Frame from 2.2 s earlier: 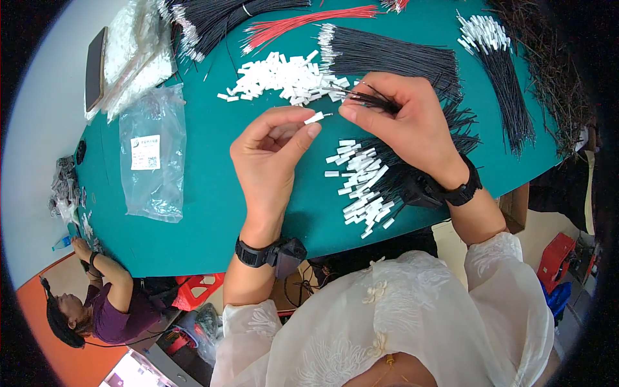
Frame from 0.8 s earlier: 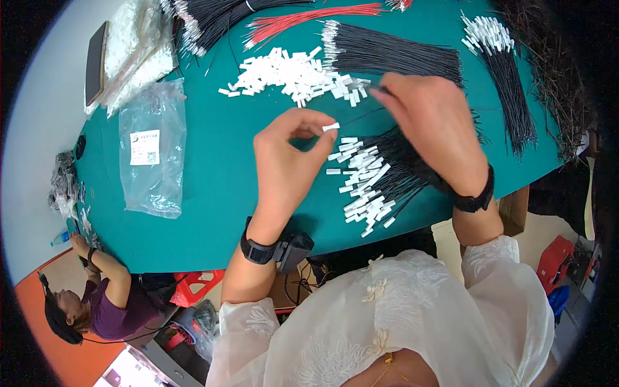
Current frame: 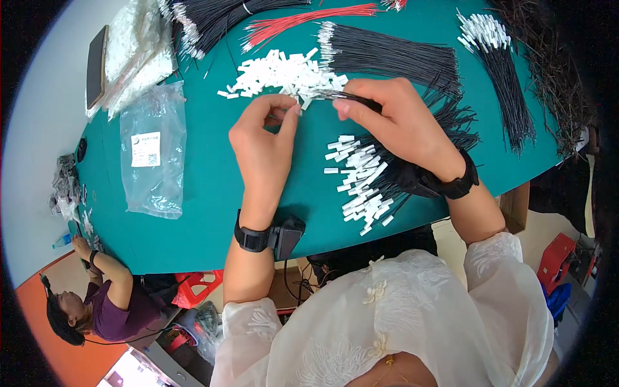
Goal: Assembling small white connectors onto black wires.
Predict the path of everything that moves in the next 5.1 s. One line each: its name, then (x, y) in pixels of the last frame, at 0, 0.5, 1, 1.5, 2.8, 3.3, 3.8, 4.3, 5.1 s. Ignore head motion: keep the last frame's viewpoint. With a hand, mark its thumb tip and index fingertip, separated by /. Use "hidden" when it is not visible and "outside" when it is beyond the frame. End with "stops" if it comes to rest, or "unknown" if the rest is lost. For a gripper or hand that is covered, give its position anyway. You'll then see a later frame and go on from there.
small white connector: (296, 105) (312, 124) (305, 118) (311, 117) (313, 114) (319, 116) (324, 118) (325, 116) (320, 137)
single black wire: hidden (333, 108) (334, 110) (331, 111) (335, 108) (334, 112) (335, 113) (334, 113) (354, 136)
left hand: (300, 114)/(290, 104) (312, 127)/(304, 115) (315, 119)/(310, 108) (314, 118)/(313, 109) (314, 122)/(306, 106) (318, 124)/(313, 112) (320, 126)/(315, 114) (323, 121)/(319, 115) (280, 101)/(276, 90)
right hand: (343, 109)/(350, 104) (344, 108)/(355, 104) (347, 112)/(349, 105) (345, 112)/(347, 99) (348, 106)/(364, 101) (344, 111)/(361, 102) (345, 112)/(355, 103) (347, 114)/(353, 103) (344, 102)/(353, 92)

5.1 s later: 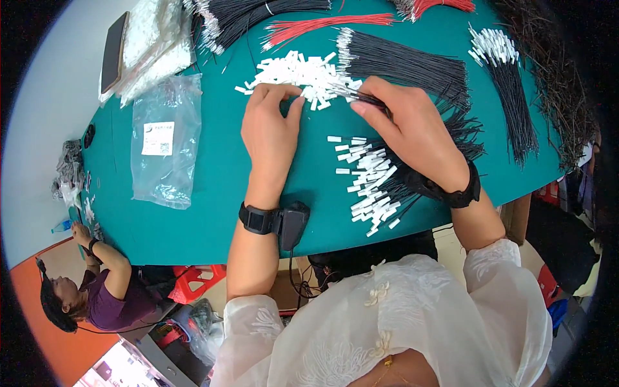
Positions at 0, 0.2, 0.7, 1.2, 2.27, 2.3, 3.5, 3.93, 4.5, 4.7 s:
handful of black wires: (372, 100) (380, 103) (380, 109) (374, 115) (378, 112) (378, 112) (391, 100) (393, 100) (387, 107) (386, 109)
small white connector: hidden (308, 99) (342, 122) (333, 117) (338, 122) (339, 122) (329, 109) (329, 108) (338, 116) (337, 116)
left hand: (297, 101)/(294, 90) (306, 106)/(301, 101) (336, 123)/(337, 120) (326, 117)/(326, 109) (334, 122)/(332, 112) (334, 122)/(332, 112) (321, 114)/(322, 103) (321, 115)/(322, 102) (332, 121)/(331, 109) (332, 121)/(331, 109)
right hand: (360, 105)/(369, 97) (362, 106)/(367, 99) (358, 124)/(362, 116) (356, 119)/(363, 117) (355, 118)/(364, 115) (356, 118)/(364, 114) (365, 108)/(387, 111) (368, 110)/(381, 108) (362, 116)/(373, 112) (362, 115)/(371, 110)

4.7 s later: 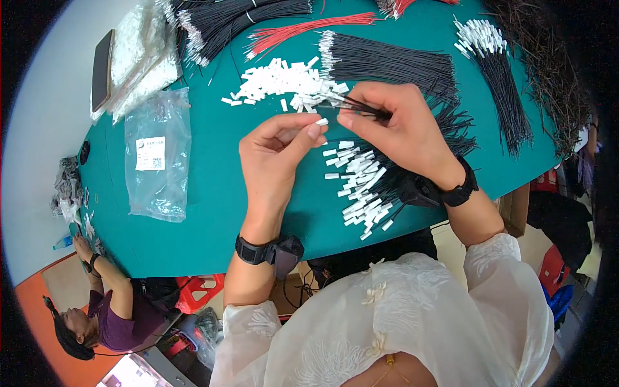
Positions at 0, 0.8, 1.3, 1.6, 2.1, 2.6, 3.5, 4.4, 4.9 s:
handful of black wires: (369, 110) (366, 112) (366, 95) (354, 109) (358, 116) (358, 125) (370, 107) (377, 100) (374, 102)
small white connector: (321, 122) (324, 125) (337, 136) stops
small white connector: (283, 104) (283, 104) (283, 104) (286, 108) (303, 119) (301, 123) (318, 131) (310, 116) (315, 119)
single black wire: (334, 119) (333, 123) (369, 127) hidden hidden hidden hidden hidden hidden
left hand: (316, 127)/(314, 115) (319, 127)/(318, 121) (324, 139)/(322, 131) (287, 117)/(281, 103) (315, 126)/(308, 111) (310, 123)/(306, 115) (312, 125)/(310, 118) (304, 123)/(304, 112) (310, 126)/(306, 115)
right hand: (346, 119)/(355, 113) (348, 120)/(354, 112) (368, 99)/(377, 93) (346, 115)/(352, 107) (339, 127)/(346, 131) (339, 138)/(343, 137) (345, 122)/(345, 112) (348, 111)/(358, 108) (345, 114)/(355, 108)

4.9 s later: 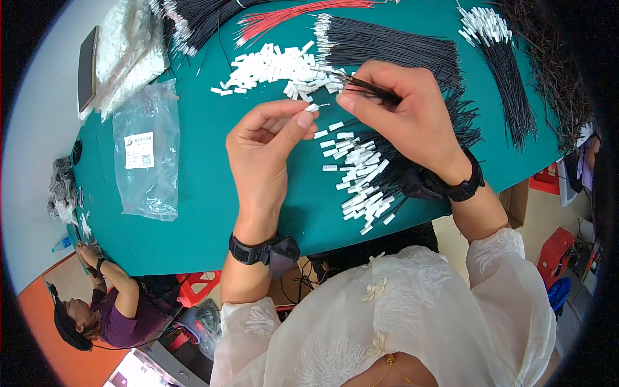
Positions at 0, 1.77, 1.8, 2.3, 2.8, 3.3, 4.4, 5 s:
handful of black wires: (376, 90) (358, 92) (357, 92) (360, 107) (359, 100) (358, 97) (361, 97) (363, 97)
small white connector: (311, 108) (328, 137) stops
small white connector: hidden (307, 101) (307, 101) (307, 101) (309, 103) (308, 112) (311, 122) (315, 119)
right hand: (344, 102)/(355, 95) (357, 93)/(367, 88) (353, 95)/(363, 91) (344, 113)/(359, 110) (343, 109)/(351, 103) (342, 103)/(355, 102) (341, 107)/(353, 110) (343, 106)/(348, 100)

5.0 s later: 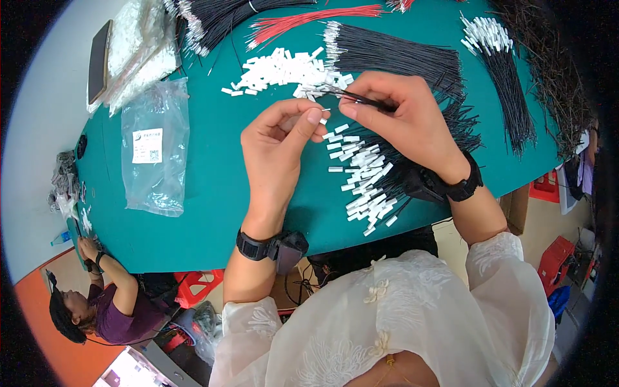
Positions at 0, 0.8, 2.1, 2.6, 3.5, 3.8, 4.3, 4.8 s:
handful of black wires: (369, 102) (376, 95) (375, 100) (373, 103) (367, 110) (371, 80) (366, 93) (365, 106)
small white connector: (323, 121) (312, 105) (324, 110) (329, 115) (332, 118) (324, 119) hidden hidden
single black wire: (335, 109) (342, 100) (341, 107) (340, 112) (339, 117) (364, 109) hidden hidden
left hand: (317, 113)/(318, 103) (310, 109)/(307, 94) (315, 111)/(318, 102) (323, 119)/(319, 110) (326, 119)/(324, 112) (326, 122)/(318, 116) (303, 108)/(297, 100) (303, 106)/(305, 103)
right hand: (351, 110)/(355, 104) (354, 100)/(367, 103) (353, 106)/(370, 108) (351, 110)/(366, 110) (348, 118)/(354, 113) (374, 91)/(390, 91) (356, 100)/(365, 95) (349, 109)/(354, 118)

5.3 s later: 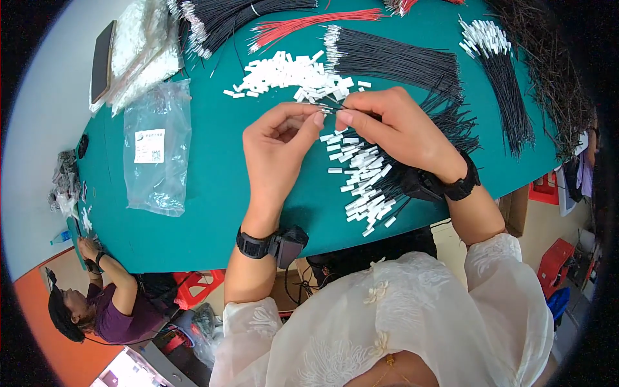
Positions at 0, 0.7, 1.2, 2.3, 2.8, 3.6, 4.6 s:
handful of black wires: (364, 113) (354, 98) (371, 97) (383, 95) (383, 96) (381, 99) (375, 102)
single black wire: hidden (333, 111) (337, 110) (346, 104) (345, 105) (349, 109) (352, 111)
left hand: (320, 118)/(317, 110) (316, 116)/(316, 109) (318, 117)/(319, 110) (304, 109)/(314, 104) unknown
right hand: (344, 115)/(349, 126) (347, 109)/(350, 116) (351, 114)/(354, 106) (358, 111)/(358, 101) (357, 110)/(355, 100) (359, 115)/(355, 103) (356, 117)/(352, 104)

